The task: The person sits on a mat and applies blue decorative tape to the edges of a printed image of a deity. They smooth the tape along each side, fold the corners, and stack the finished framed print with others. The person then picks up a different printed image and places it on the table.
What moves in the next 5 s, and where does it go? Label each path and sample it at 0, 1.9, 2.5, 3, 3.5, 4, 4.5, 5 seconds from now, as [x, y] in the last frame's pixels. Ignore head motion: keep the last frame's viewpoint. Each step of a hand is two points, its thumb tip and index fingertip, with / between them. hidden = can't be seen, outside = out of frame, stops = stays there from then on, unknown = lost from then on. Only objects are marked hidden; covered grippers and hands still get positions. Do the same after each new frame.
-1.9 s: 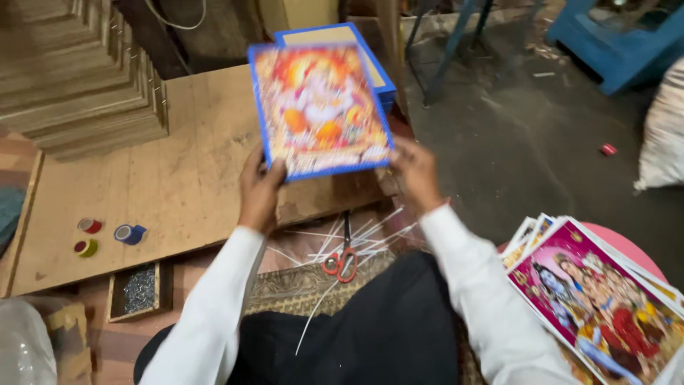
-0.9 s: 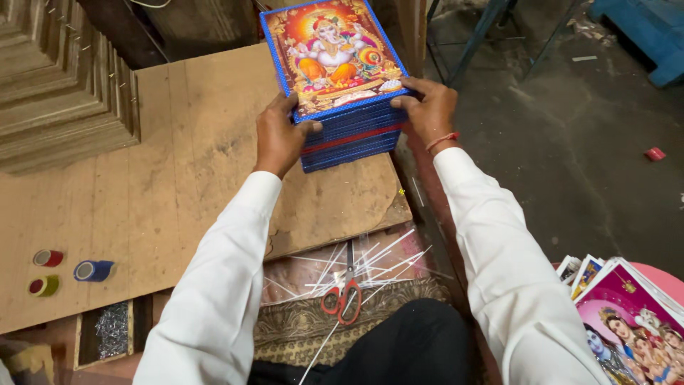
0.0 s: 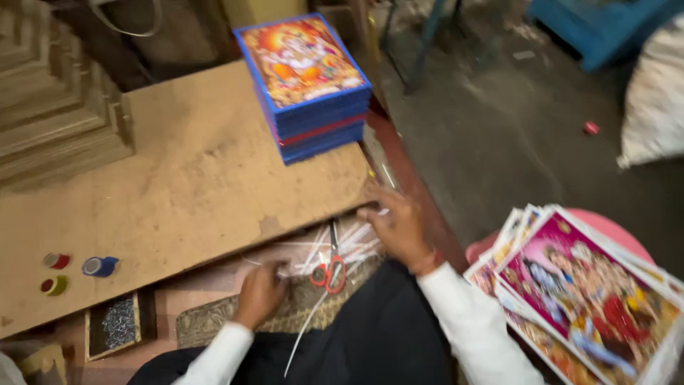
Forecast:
plain tan backing board: hidden hidden outside [233, 215] [243, 222] [248, 226] stops
pink Shiva family print: [588, 299] [588, 299] [588, 299] [588, 299] [588, 299] [588, 299] [583, 291] [516, 304]
left hand: [287, 272]/[280, 262] outside outside [200, 224]/[147, 204] [225, 273]/[224, 266] [220, 285]/[195, 277] [262, 316]/[249, 304] [474, 309]/[464, 297]
right hand: [368, 209]/[371, 188] [297, 242]/[300, 235] [295, 229]/[301, 200] [298, 247]/[291, 227] [269, 297]/[264, 274] [499, 295]/[516, 279] [546, 320]/[537, 307] [492, 332]/[497, 325]

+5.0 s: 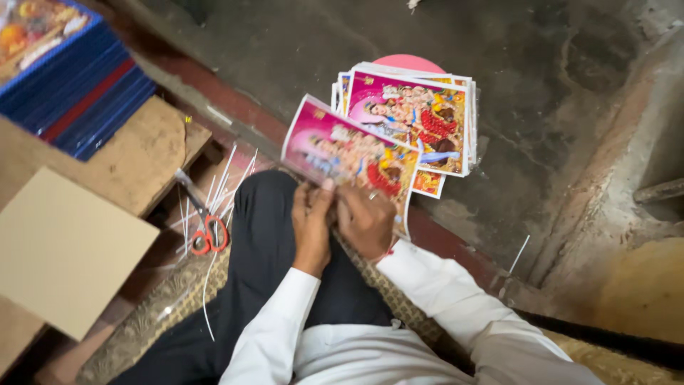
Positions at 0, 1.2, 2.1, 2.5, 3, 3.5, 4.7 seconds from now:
pink Shiva family print: [351, 160] [10, 140] [50, 253] [56, 247] [52, 246] [54, 244] [56, 239]
left hand: [326, 186]/[320, 182] outside [112, 315]/[83, 294] [116, 308]/[78, 295] [115, 304]/[49, 299] [116, 304]/[99, 315] [104, 305]/[91, 313]
right hand: [340, 194]/[337, 186] [175, 142]/[171, 127] [174, 238]/[148, 219] [172, 232]/[153, 216] [169, 233]/[155, 213] [164, 230]/[150, 212] [164, 221]/[155, 206]

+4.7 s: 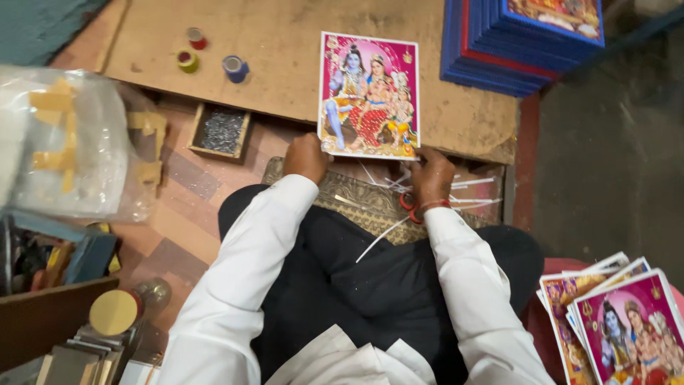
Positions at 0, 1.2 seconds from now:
left hand: [330, 155]/[319, 149] [159, 150]/[115, 145]
right hand: [408, 163]/[418, 150] [398, 189]/[404, 176]

